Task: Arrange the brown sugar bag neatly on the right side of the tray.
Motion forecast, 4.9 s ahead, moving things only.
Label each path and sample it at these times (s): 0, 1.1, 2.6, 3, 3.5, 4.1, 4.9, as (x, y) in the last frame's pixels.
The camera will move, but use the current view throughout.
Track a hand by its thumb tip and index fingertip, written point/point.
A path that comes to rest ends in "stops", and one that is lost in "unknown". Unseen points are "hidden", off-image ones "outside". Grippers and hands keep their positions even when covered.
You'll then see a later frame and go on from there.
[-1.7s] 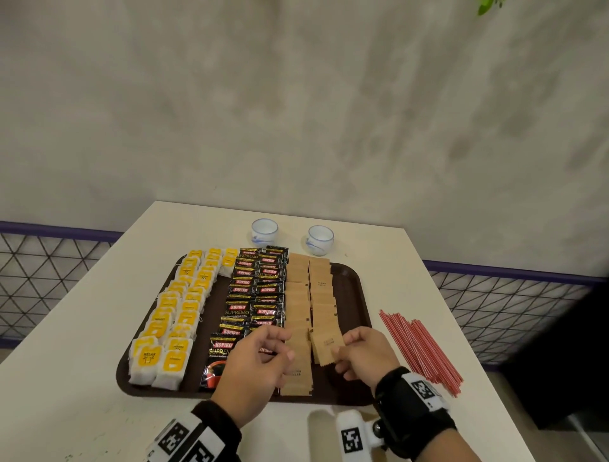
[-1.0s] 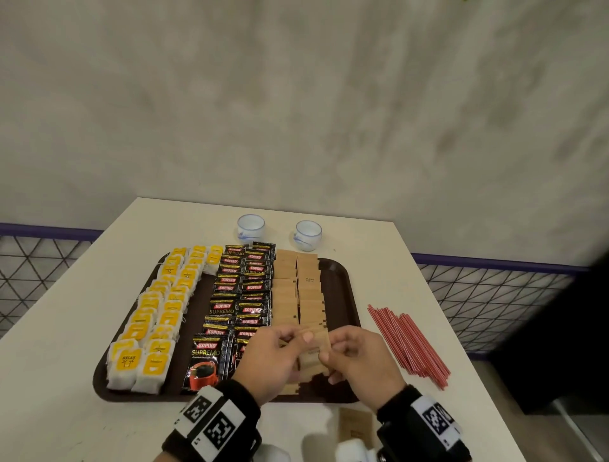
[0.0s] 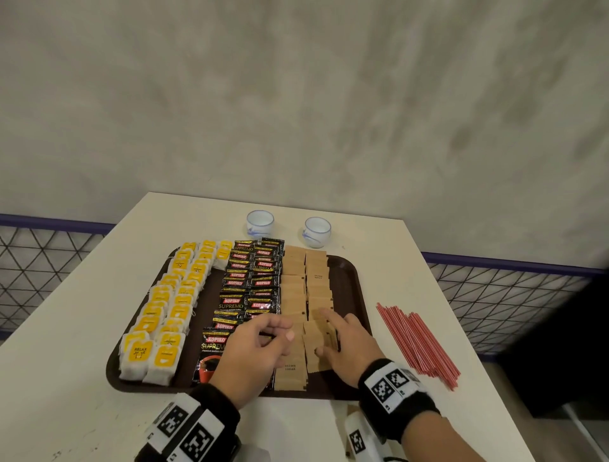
brown sugar packet: (319, 351) (317, 352) (326, 361) stops
brown sugar packet: (447, 430) (447, 430) (444, 455) outside (371, 391) (350, 354) (344, 343)
brown sugar packet: hidden hidden hidden outside outside (291, 361) (277, 349)
left hand: (290, 333)/(294, 326) (289, 339)/(293, 332) outside/(379, 415) (334, 460)/(354, 427) (324, 447)/(326, 450) (277, 358)/(280, 347) (265, 331)/(278, 322)
right hand: (317, 344)/(315, 307) (314, 348)/(320, 323) (420, 461)/(417, 416) (426, 450)/(414, 434) (378, 376)/(371, 361) (362, 343)/(355, 336) (355, 335)/(355, 334)

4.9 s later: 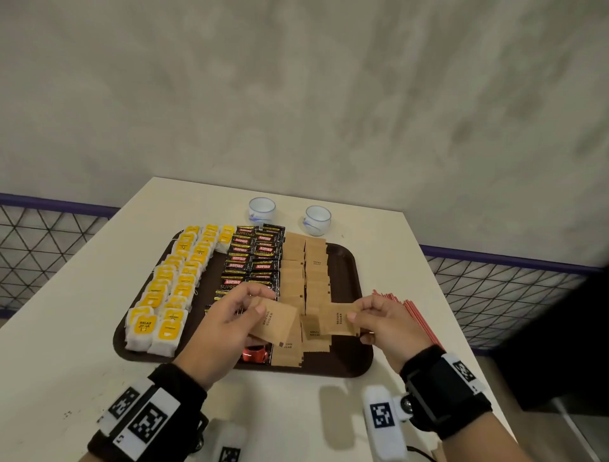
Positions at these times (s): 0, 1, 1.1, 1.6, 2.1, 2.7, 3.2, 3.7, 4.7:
brown sugar packet: (338, 319) (374, 345) (373, 342) (348, 331) (346, 337) (320, 349) stops
brown sugar packet: (274, 322) (324, 321) (327, 326) hidden hidden hidden hidden hidden hidden
left hand: (263, 306)/(276, 298) (335, 318)/(334, 309) (339, 309)/(337, 307) (339, 324)/(352, 313) (329, 298)/(334, 288) (311, 338)/(317, 306) (298, 324)/(309, 315) (296, 317)/(318, 300) outside
right hand: (349, 315)/(349, 314) (385, 334)/(383, 335) (383, 332)/(380, 331) (359, 332)/(355, 311) (355, 328)/(351, 308) (333, 341)/(332, 326) (323, 351)/(328, 326) (324, 340)/(330, 318) outside/(432, 450)

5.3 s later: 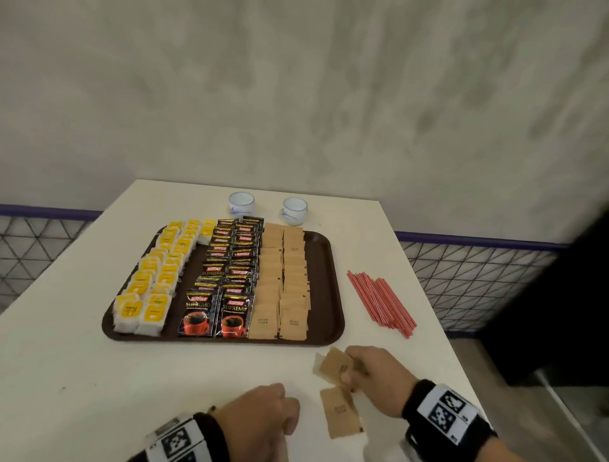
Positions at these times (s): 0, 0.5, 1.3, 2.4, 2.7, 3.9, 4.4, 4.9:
brown sugar packet: hidden hidden hidden (209, 413) (209, 413) (201, 411) (219, 360) (296, 312)
brown sugar packet: (336, 366) (305, 312) (290, 317) (287, 316) (287, 316) hidden hidden hidden
brown sugar packet: (341, 412) (341, 412) (341, 412) (341, 412) (341, 412) (262, 315) (251, 314) (246, 311)
left hand: (285, 425)/(296, 423) (278, 398)/(279, 392) (276, 346)/(280, 323) (251, 350)/(253, 328) (196, 420)/(223, 378) (183, 411)/(185, 393) (201, 357)/(213, 341) (282, 407)/(288, 376)
right hand: (343, 373)/(344, 377) (311, 312)/(308, 304) (298, 316)/(297, 305) (319, 317)/(320, 293) (331, 390)/(345, 358) (270, 311)/(262, 297) (255, 309)/(248, 297) (307, 319)/(300, 286)

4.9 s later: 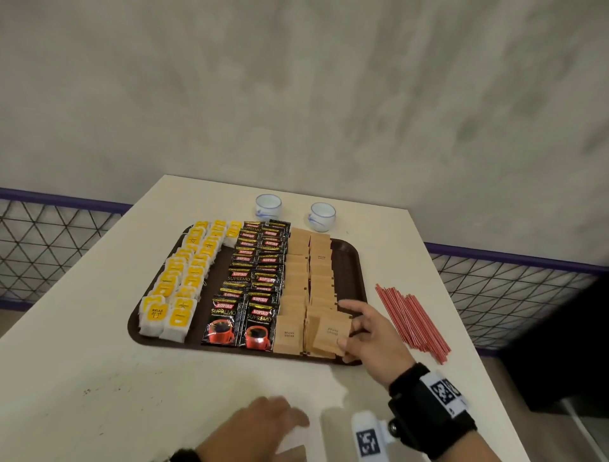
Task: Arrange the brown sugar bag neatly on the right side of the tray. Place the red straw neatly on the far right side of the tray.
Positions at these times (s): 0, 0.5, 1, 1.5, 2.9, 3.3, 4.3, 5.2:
brown sugar packet: (331, 334) (319, 335) (322, 341) (322, 339) (329, 328) (322, 336) stops
brown sugar packet: (291, 455) (284, 397) (278, 349) (283, 326) (280, 309) (286, 311) (292, 334) (293, 332)
bunch of red straws: (414, 321) (414, 321) (414, 321) (414, 321) (414, 321) (414, 321) (414, 321) (397, 297)
left hand: (319, 445)/(321, 405) outside/(310, 449) (275, 345)/(276, 328) (275, 315)/(287, 307) (287, 315)/(282, 303) (291, 309)/(290, 281) (298, 326)/(304, 308) (253, 376)/(245, 355)
right hand: (341, 342)/(335, 306) (333, 338)/(324, 316) (330, 339)/(333, 314) (317, 345)/(338, 325) (342, 320)/(330, 313) (329, 327)/(320, 318) (350, 316)/(351, 307) (393, 313)/(404, 308)

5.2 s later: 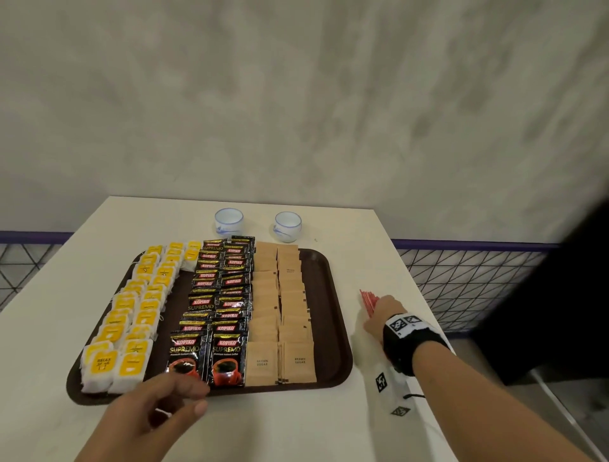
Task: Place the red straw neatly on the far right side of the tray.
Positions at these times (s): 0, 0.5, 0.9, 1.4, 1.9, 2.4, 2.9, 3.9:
bunch of red straws: (372, 305) (370, 319) (385, 304) (367, 334) (358, 342) (389, 332) (388, 351) (393, 350)
left hand: (219, 431)/(210, 404) (220, 439)/(216, 424) (202, 449)/(208, 441) (202, 449)/(207, 438) (265, 450)/(259, 414) (348, 361)/(336, 318) (377, 414)/(378, 287) (374, 411)/(394, 297)
right hand: (371, 320)/(380, 313) (378, 328)/(380, 327) (378, 314)/(384, 316) (367, 342)/(366, 338) (369, 351)/(369, 348) (368, 321)/(365, 321) (354, 325)/(350, 327) (361, 317)/(347, 308)

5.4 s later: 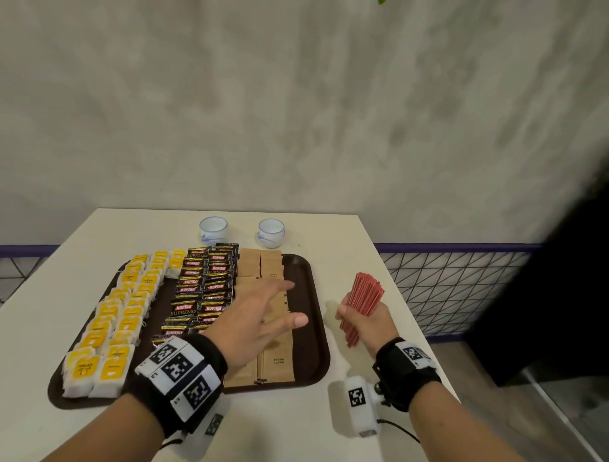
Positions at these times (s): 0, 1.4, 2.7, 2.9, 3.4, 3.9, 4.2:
bunch of red straws: (361, 307) (285, 286) (318, 288) (315, 292) (306, 294) (299, 298) (298, 299)
left hand: (305, 313)/(298, 277) (246, 281)/(276, 265) (209, 292)/(240, 311) (188, 299)/(221, 318) (167, 302)/(200, 322) (161, 302)/(197, 322) (158, 301)/(194, 320)
right hand: (341, 308)/(340, 309) (254, 280)/(251, 278) (301, 301)/(306, 297) (298, 304)/(309, 300) (290, 305)/(306, 294) (294, 297)/(307, 291) (292, 296)/(308, 288)

